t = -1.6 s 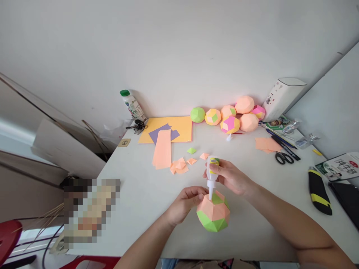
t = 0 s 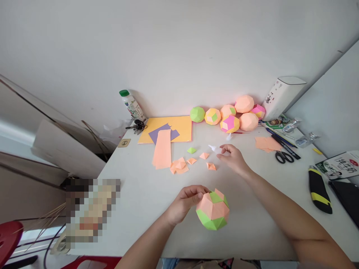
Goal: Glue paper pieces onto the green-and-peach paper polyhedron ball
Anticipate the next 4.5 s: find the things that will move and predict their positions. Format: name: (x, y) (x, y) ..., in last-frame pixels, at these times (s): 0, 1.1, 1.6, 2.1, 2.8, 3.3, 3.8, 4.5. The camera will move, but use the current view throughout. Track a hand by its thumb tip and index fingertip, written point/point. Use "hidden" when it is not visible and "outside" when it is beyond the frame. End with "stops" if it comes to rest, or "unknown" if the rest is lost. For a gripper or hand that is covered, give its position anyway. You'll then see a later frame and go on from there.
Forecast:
small glue bottle with yellow label: (221, 151) (229, 151) stops
right hand: (219, 155)/(223, 154) (208, 195)/(204, 190) (210, 201)/(204, 197) (210, 201)/(208, 197) (210, 201)/(205, 198) stops

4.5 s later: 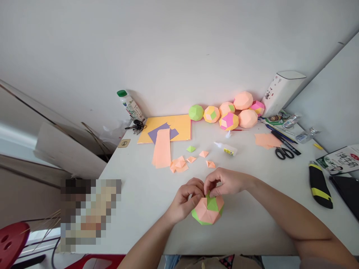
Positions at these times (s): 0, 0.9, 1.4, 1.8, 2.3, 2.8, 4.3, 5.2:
right hand: (210, 197)/(206, 197) (210, 197)/(207, 197) (210, 197)/(210, 198) (213, 196)/(212, 201) (211, 198)/(204, 200) (211, 198)/(205, 199) (213, 201)/(212, 204) (208, 199)/(206, 196)

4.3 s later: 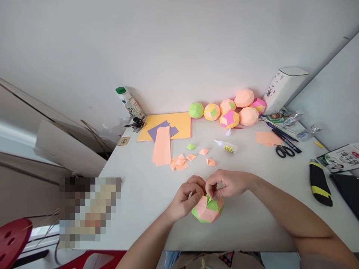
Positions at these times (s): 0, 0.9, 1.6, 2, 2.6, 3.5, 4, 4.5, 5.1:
green-and-peach paper polyhedron ball: (208, 205) (206, 205) (206, 205) (206, 205) (206, 205) (203, 187) (200, 183) stops
left hand: (203, 193)/(204, 201) (203, 193)/(204, 198) (203, 198)/(201, 202) (203, 197)/(201, 201) (203, 198)/(206, 200) (202, 188)/(197, 167) (207, 192)/(199, 167) (204, 187)/(199, 167) (201, 185)/(199, 167)
right hand: (213, 198)/(212, 201) (208, 197)/(206, 194) (207, 197)/(207, 194) (206, 197)/(206, 194) (206, 199)/(207, 196) (202, 181)/(206, 178) (201, 180)/(204, 176) (201, 183)/(204, 179) (201, 175)/(203, 176)

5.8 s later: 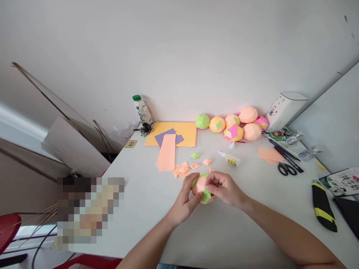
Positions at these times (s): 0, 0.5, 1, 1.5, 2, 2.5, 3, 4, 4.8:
green-and-peach paper polyhedron ball: (204, 188) (204, 188) (203, 187) (202, 187) (202, 188) (202, 188) (202, 188) (201, 187) (197, 184)
left hand: (201, 190)/(199, 174) (196, 180)/(195, 173) (206, 193)/(195, 171) (206, 192)/(196, 173) (205, 192)/(195, 173) (205, 192)/(196, 173) (205, 192)/(195, 173) (205, 191)/(194, 173) (201, 184)/(190, 170)
right hand: (205, 185)/(207, 186) (207, 177)/(207, 180) (207, 184)/(206, 183) (208, 187)/(204, 187) (209, 187)/(205, 188) (208, 187)/(204, 188) (209, 186)/(205, 188) (213, 176)/(200, 180) (221, 165)/(204, 171)

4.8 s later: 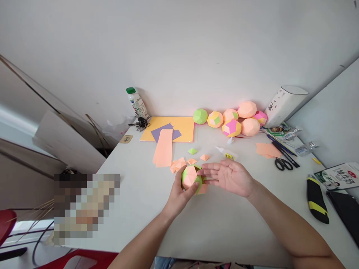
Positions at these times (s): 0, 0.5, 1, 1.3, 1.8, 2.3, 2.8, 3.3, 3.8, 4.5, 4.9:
green-and-peach paper polyhedron ball: (194, 180) (196, 182) (200, 186) (199, 184) (202, 186) (204, 191) (206, 195) stops
small glue bottle with yellow label: (228, 154) (228, 154) (228, 154) (228, 154) (227, 154) (227, 166) (221, 174) (221, 177) (223, 176) (227, 174) (229, 173)
left hand: (198, 180)/(187, 165) (200, 182)/(190, 167) (202, 187)/(194, 168) (200, 187)/(193, 165) (195, 179)/(201, 171) (201, 196)/(203, 172) (203, 200)/(206, 177) stops
right hand: (218, 160)/(201, 166) (214, 162)/(203, 167) (213, 161)/(208, 160) (213, 166)/(208, 164) (227, 157)/(223, 149) (232, 167)/(231, 155) (224, 181)/(223, 161) (221, 188)/(220, 166) (223, 185)/(222, 164) (223, 184)/(224, 165) (223, 182)/(225, 164)

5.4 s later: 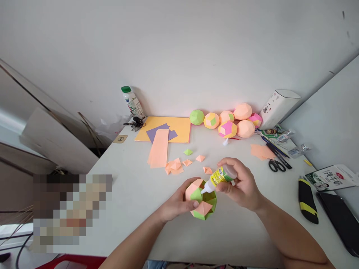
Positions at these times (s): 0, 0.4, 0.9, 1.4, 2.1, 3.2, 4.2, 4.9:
small glue bottle with yellow label: (220, 177) (221, 177) (219, 173) (220, 169) (217, 171) (220, 173) (223, 190) (223, 188)
right hand: (215, 185)/(218, 168) (215, 185)/(219, 168) (213, 179)/(216, 161) (219, 164)/(216, 163) (214, 165)/(211, 167) (215, 173)/(213, 171) (213, 204)/(213, 186) (212, 200)/(213, 185)

